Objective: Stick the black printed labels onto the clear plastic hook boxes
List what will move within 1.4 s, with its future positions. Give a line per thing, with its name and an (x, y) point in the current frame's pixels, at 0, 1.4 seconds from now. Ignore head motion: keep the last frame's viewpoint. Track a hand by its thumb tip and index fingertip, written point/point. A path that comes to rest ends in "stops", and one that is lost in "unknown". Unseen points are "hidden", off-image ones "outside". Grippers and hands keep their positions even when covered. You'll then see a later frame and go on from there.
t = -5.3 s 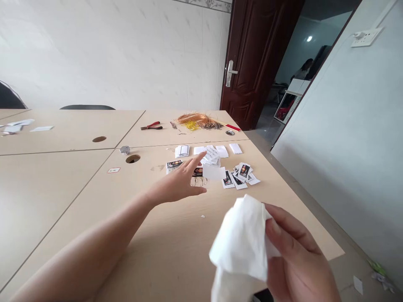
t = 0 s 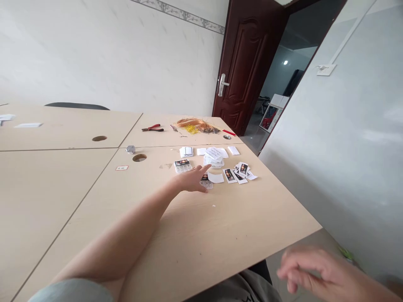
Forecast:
clear plastic hook box with black label: (206, 180) (214, 160)
white label backing paper: (216, 178) (227, 157)
right hand: (275, 248)/(273, 266) (224, 155)/(220, 154)

